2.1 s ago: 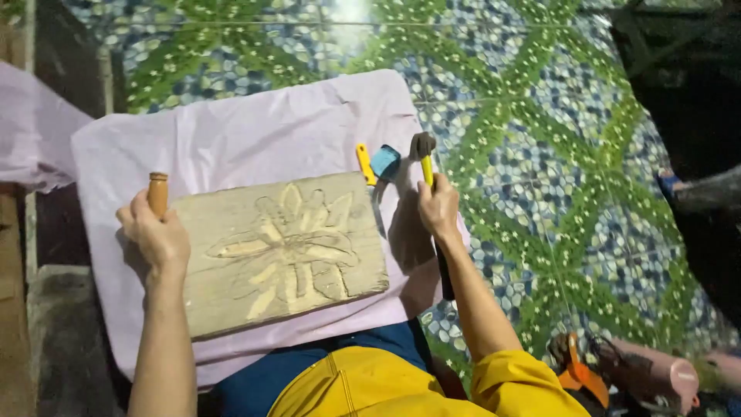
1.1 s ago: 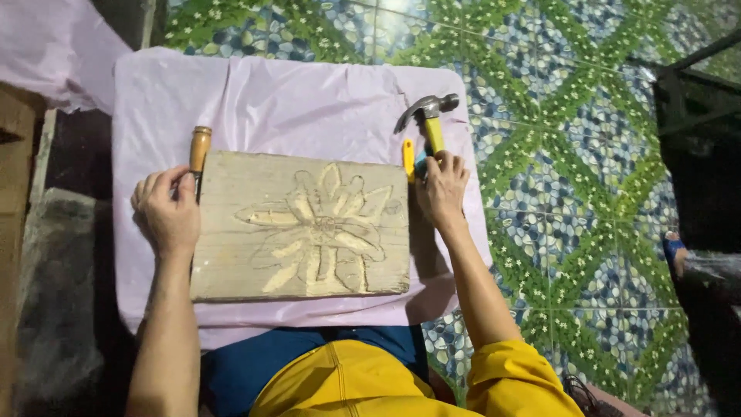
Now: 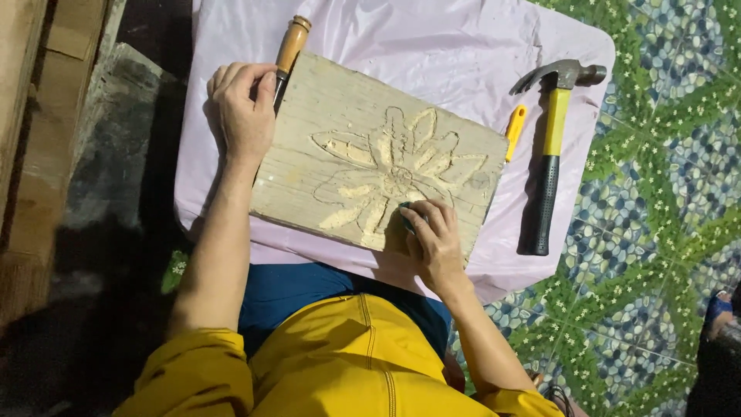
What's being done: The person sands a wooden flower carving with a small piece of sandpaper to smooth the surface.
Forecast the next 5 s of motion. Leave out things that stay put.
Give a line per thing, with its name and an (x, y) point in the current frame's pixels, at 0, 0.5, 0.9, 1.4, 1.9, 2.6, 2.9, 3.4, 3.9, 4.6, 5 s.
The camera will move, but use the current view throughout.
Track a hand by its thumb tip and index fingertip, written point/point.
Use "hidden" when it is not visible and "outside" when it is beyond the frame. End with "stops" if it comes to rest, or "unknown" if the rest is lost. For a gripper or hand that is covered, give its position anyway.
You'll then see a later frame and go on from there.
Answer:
small piece of blue-backed sandpaper: (409, 218) (394, 234) (394, 229) (381, 212) (374, 223) (365, 238) (416, 230) (394, 228) (408, 231) (434, 263) (417, 261)
left hand: (274, 79)/(276, 73) (273, 80)/(274, 74) (273, 80)/(275, 76) (273, 83)/(275, 78) (274, 82)/(274, 77) (274, 81)/(275, 78) (273, 83)/(275, 79) (273, 82)/(275, 77) (271, 80)/(273, 77) (274, 94)/(263, 70) (412, 258)/(416, 244)
right hand: (407, 233)/(401, 209) (391, 244)/(386, 230) (398, 234)/(386, 227) (383, 230)/(374, 213) (393, 279)/(376, 285) (363, 250)/(362, 240) (416, 246)/(410, 219) (393, 234)/(387, 231) (406, 240)/(405, 220) (429, 273)/(417, 255) (407, 274)/(412, 256)

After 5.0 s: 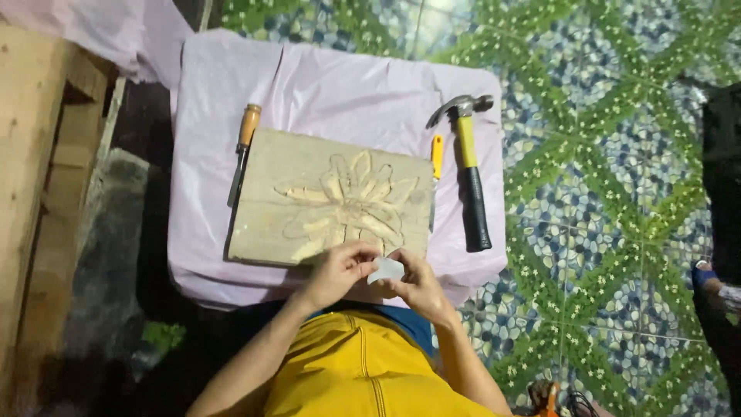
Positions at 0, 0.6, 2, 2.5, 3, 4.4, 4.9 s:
small piece of blue-backed sandpaper: (386, 270) (407, 254) (391, 230) (388, 233) (384, 230) (372, 262) (362, 254)
left hand: (378, 266)/(380, 254) (396, 251)/(392, 250) (359, 218)/(353, 210) (358, 220)/(351, 211) (356, 218)/(351, 211) (351, 215)/(348, 211) (343, 211)/(346, 204)
right hand: (380, 284)/(381, 266) (402, 254)/(399, 256) (396, 230)/(388, 225) (396, 231)/(389, 228) (387, 232)/(381, 225) (378, 255)/(370, 260) (367, 248)/(360, 251)

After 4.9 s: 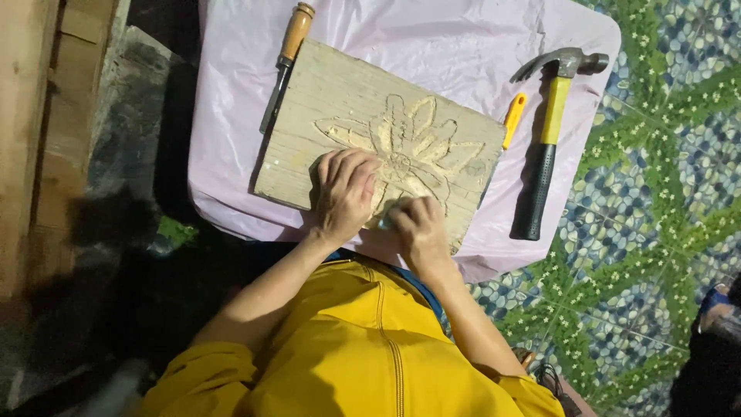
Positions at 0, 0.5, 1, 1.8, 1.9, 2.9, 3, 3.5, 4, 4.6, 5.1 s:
small piece of blue-backed sandpaper: (388, 220) (366, 212) (385, 182) (355, 193) (355, 191) (379, 190) (367, 200) (382, 220) (425, 210) (466, 215) (462, 166)
left hand: (377, 168)/(382, 161) (358, 166)/(365, 154) (338, 146)/(337, 139) (340, 142)/(340, 138) (341, 142)/(341, 138) (338, 140)/(338, 135) (338, 141)/(338, 136) (339, 140)/(339, 135) (383, 148)/(391, 130) (428, 199)/(447, 168) (383, 121)/(368, 81)
right hand: (395, 214)/(386, 217) (373, 212)/(366, 215) (392, 184)/(385, 178) (367, 202)/(360, 188) (368, 198)/(362, 186) (391, 194)/(380, 187) (383, 201)/(369, 196) (386, 219)/(382, 219) (426, 221)/(423, 210) (462, 223)/(465, 210) (462, 168)/(465, 161)

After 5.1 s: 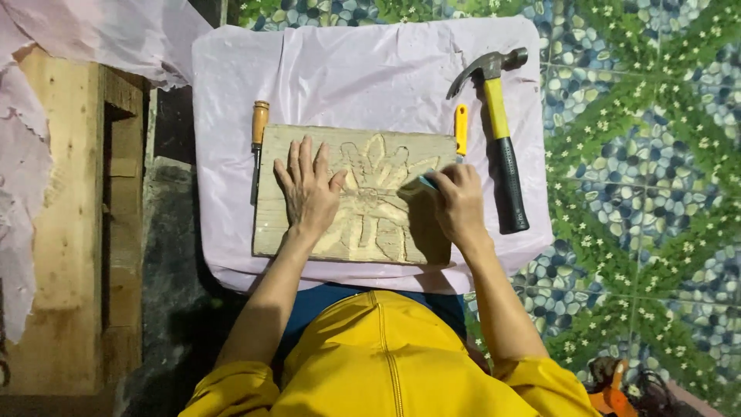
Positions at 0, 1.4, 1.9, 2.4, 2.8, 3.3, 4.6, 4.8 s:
small piece of blue-backed sandpaper: (426, 182) (425, 178) (434, 169) (389, 179) (382, 188) (415, 170) (376, 120) (369, 131)
right hand: (428, 184)/(426, 177) (431, 182)/(428, 180) (442, 163)/(440, 167) (395, 177)/(393, 178) (385, 189)/(384, 187) (423, 179)/(412, 165) (377, 127)/(372, 131) (374, 134)/(366, 137)

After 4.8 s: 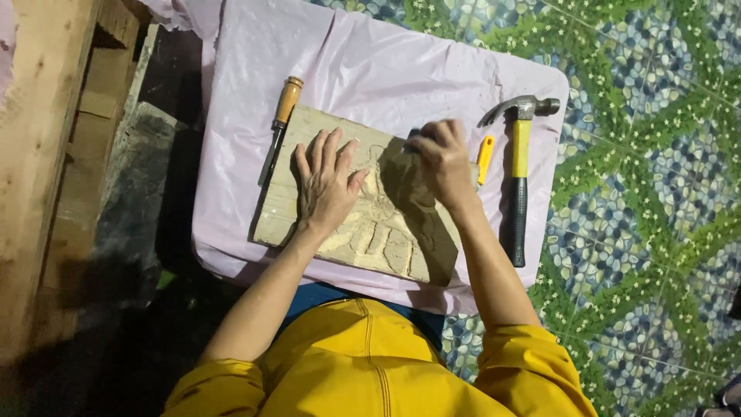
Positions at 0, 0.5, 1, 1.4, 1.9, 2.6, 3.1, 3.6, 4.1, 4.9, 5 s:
small piece of blue-backed sandpaper: (413, 140) (399, 153) (449, 195) (447, 214) (411, 185) (440, 218) (463, 233) (414, 203) (420, 194) stops
left hand: (369, 169)/(354, 141) (370, 169)/(355, 141) (371, 170)/(356, 143) (364, 172)/(362, 160) (378, 183)/(371, 169) stops
right hand: (418, 145)/(409, 146) (399, 161)/(398, 163) (452, 202)/(445, 191) (442, 223)/(439, 213) (419, 185)/(409, 187) (440, 223)/(436, 215) (463, 236)/(461, 231) (417, 207)/(414, 205) (419, 201)/(421, 198) (428, 199)/(424, 197) (427, 200)/(424, 198)

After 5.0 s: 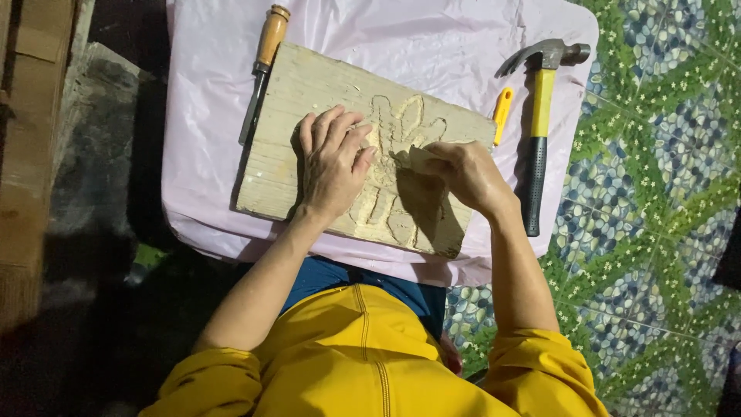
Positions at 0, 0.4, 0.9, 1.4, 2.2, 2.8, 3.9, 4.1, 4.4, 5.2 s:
small piece of blue-backed sandpaper: (421, 160) (423, 162) (422, 167) (445, 180) (421, 167) (454, 189) (457, 180) (457, 181) (459, 202) (454, 210)
right hand: (431, 164)/(427, 162) (427, 166)/(428, 168) (433, 171)/(428, 169) (454, 184)/(454, 186) (434, 168)/(428, 168) (456, 193)/(456, 198) (458, 191)/(463, 185) (459, 193)/(461, 190) (461, 212)/(461, 212) (454, 220)/(458, 217)

